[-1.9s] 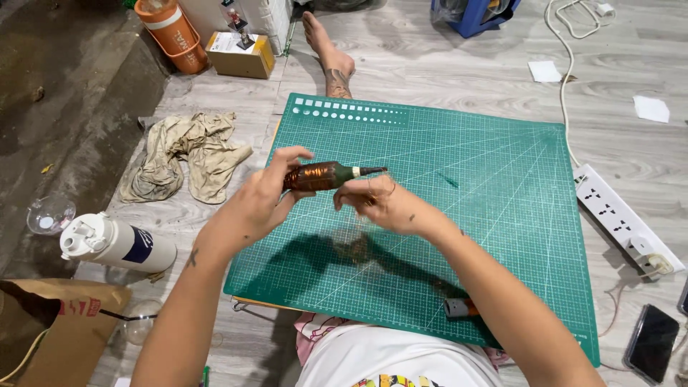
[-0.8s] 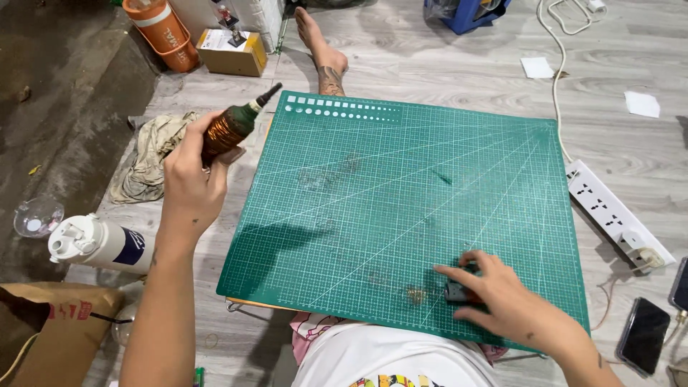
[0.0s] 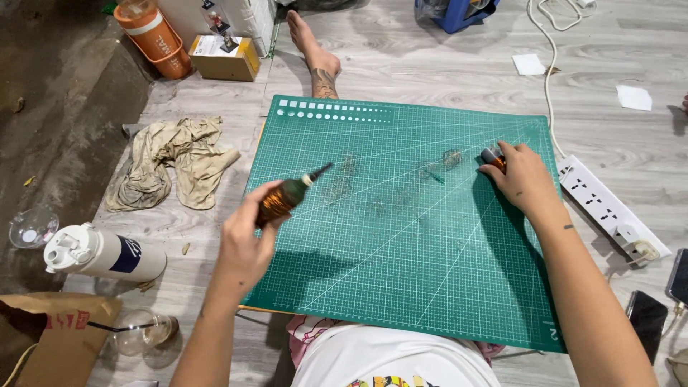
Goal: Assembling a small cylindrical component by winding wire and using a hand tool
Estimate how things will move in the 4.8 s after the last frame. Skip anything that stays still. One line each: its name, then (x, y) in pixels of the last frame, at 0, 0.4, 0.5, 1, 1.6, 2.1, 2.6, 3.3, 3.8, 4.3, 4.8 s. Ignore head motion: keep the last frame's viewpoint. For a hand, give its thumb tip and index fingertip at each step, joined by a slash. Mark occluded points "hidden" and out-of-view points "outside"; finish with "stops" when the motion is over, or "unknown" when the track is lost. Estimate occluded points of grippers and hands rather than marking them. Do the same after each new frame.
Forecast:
green nozzle bottle wound with copper wire: (283, 198) (321, 213) (327, 215) (327, 213) (361, 256) (366, 262) (346, 211) (369, 255) (380, 180) (378, 189) (357, 172)
gray tube wound with copper wire: (496, 161) (479, 177) stops
loose tangled thin copper wire: (371, 193) (376, 202) (379, 205) (379, 218) (409, 199) (412, 191) (403, 197) (417, 199) (411, 218) (409, 217) (399, 218)
left hand: (279, 218)/(277, 189) (309, 232)/(316, 197) (315, 233)/(324, 197) (308, 231)/(313, 209) (332, 259)/(336, 243) (342, 259)/(348, 250) (330, 228)/(339, 200) (371, 266)/(373, 233) (391, 202)/(386, 174) (382, 202)/(380, 176) (374, 189)/(368, 166)
right hand: (483, 171)/(497, 147) (445, 194)/(457, 153) (407, 219)/(405, 181) (346, 260)/(344, 265) (371, 245)/(362, 248) (380, 232)/(376, 240) (365, 244)/(364, 253) (380, 232)/(373, 245) (412, 195)/(395, 179) (431, 199)/(412, 196) (409, 199)/(401, 172)

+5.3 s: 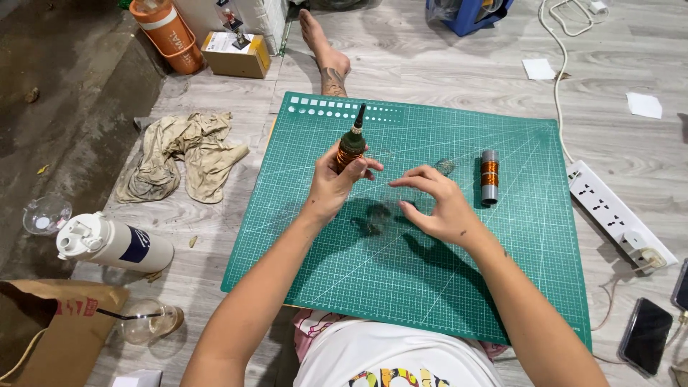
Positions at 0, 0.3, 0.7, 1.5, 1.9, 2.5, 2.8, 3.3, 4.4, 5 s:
green nozzle bottle wound with copper wire: (350, 148) (365, 153) (380, 162) stops
loose tangled thin copper wire: (382, 210) (403, 205) (408, 209) (395, 211) (398, 212) (397, 214) (394, 213) stops
left hand: (366, 159)/(368, 150) (378, 166)/(382, 157) (389, 172)/(397, 169) (395, 176)/(400, 174) (397, 180)/(402, 176) (396, 178)/(400, 177) (396, 176)/(398, 177) (389, 171)/(396, 171) (387, 169)/(395, 171) (393, 174)/(395, 176)
right hand: (399, 203)/(393, 186) (411, 184)/(410, 155) (410, 178)/(410, 177) (420, 176)/(416, 169) (420, 173)/(416, 173) (415, 180)/(403, 184) (410, 186)/(403, 176) (414, 184)/(412, 171) (420, 177)/(411, 171) (410, 187)/(404, 183)

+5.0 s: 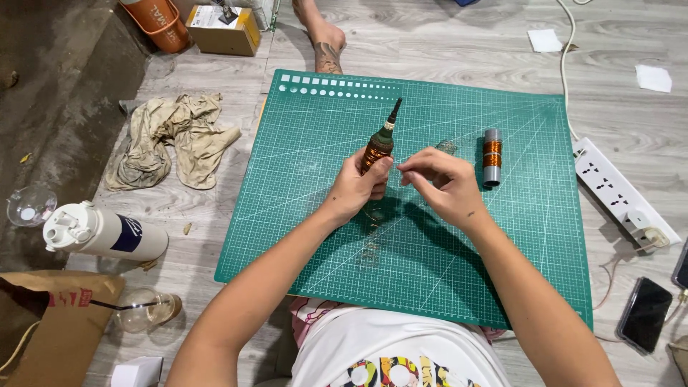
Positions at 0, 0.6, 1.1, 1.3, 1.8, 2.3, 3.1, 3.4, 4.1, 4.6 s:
green nozzle bottle wound with copper wire: (378, 147) (372, 148) (372, 148) (369, 147) (386, 167) (383, 169) (374, 156) (371, 156) (375, 162) (375, 161)
loose tangled thin copper wire: (389, 196) (389, 197) (393, 194) (395, 186) (391, 204) (392, 203) (393, 192) (392, 195) (387, 209) (390, 208)
left hand: (390, 157)/(392, 160) (393, 165)/(390, 161) (391, 165)/(389, 161) (388, 165)/(387, 159) (396, 184)/(396, 171) (398, 181)/(393, 173) (394, 171)/(391, 165) stops
right hand: (408, 172)/(401, 167) (416, 164)/(409, 157) (419, 163)/(416, 152) (418, 162)/(414, 152) (415, 161)/(413, 158) (410, 177)/(404, 171) (402, 189)/(400, 159) (410, 168)/(402, 162) (412, 161)/(406, 158) (402, 176)/(405, 166)

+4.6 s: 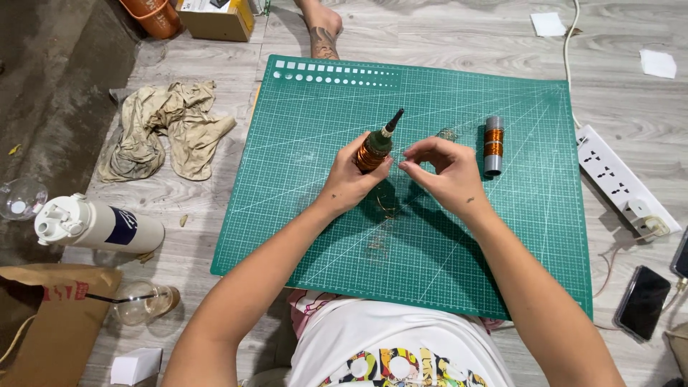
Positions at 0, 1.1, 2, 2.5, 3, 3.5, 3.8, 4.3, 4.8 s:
right hand: (402, 166)/(405, 155) (408, 154)/(410, 152) (417, 149)/(409, 139) (419, 151)/(411, 141) (417, 157)/(411, 140) (405, 167)/(402, 141) (406, 166)/(403, 146) stops

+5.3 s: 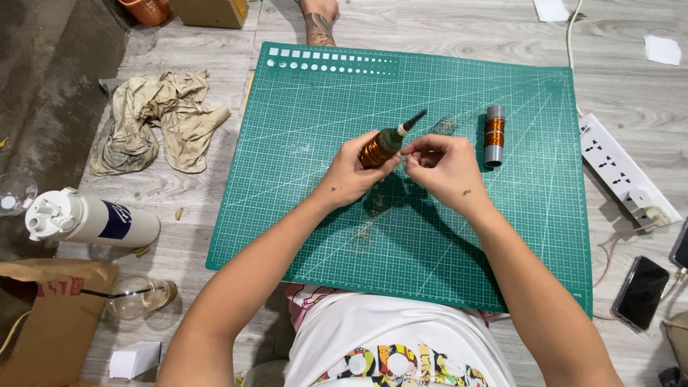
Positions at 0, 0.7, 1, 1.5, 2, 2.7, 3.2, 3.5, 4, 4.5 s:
green nozzle bottle wound with copper wire: (382, 147) (367, 127) (368, 129) (365, 125) (361, 124) (362, 125) (344, 124) (355, 137) (340, 129) (320, 120)
loose tangled thin copper wire: (385, 193) (383, 189) (387, 184) (388, 179) (387, 179) (383, 186) (372, 191) (380, 192) (381, 177) (435, 179)
left hand: (399, 162)/(397, 153) (390, 147)/(385, 141) (390, 147)/(384, 142) (389, 145)/(383, 140) (387, 142)/(381, 136) (388, 140)/(382, 136) (377, 130)/(364, 134) (385, 138)/(375, 137) (368, 124)/(364, 124) (352, 118)/(347, 120)
right hand: (410, 164)/(405, 155) (397, 159)/(395, 156) (405, 157)/(403, 152) (414, 143)/(412, 144) (407, 157)/(410, 154) (397, 158)/(398, 144) (384, 167)/(378, 144) (383, 169)/(372, 153) (389, 172)/(389, 168) (461, 160)/(472, 185)

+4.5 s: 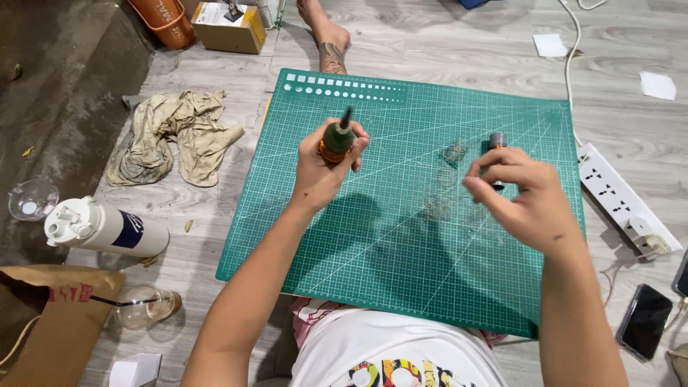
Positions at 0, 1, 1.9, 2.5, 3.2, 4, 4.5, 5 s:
green nozzle bottle wound with copper wire: (337, 141) (365, 153) (373, 160) (369, 146) (378, 154) (382, 163) (391, 179) (386, 165)
loose tangled thin copper wire: (441, 199) (412, 196) (407, 189) (410, 196) (418, 201) (422, 209) (422, 215) (428, 208)
left hand: (366, 140)/(361, 142) (393, 155)/(388, 156) (403, 161)/(398, 163) (396, 160)/(386, 159) (403, 170)/(393, 168) (405, 172)/(401, 164) (411, 181)/(405, 178) (409, 173)/(404, 174)
right hand: (466, 182)/(476, 205) (411, 187)/(405, 179) (413, 173)/(411, 175) (414, 165)/(413, 164) (413, 173)/(411, 158) (418, 167)/(412, 169) (414, 176)/(412, 179) (420, 179)/(419, 160)

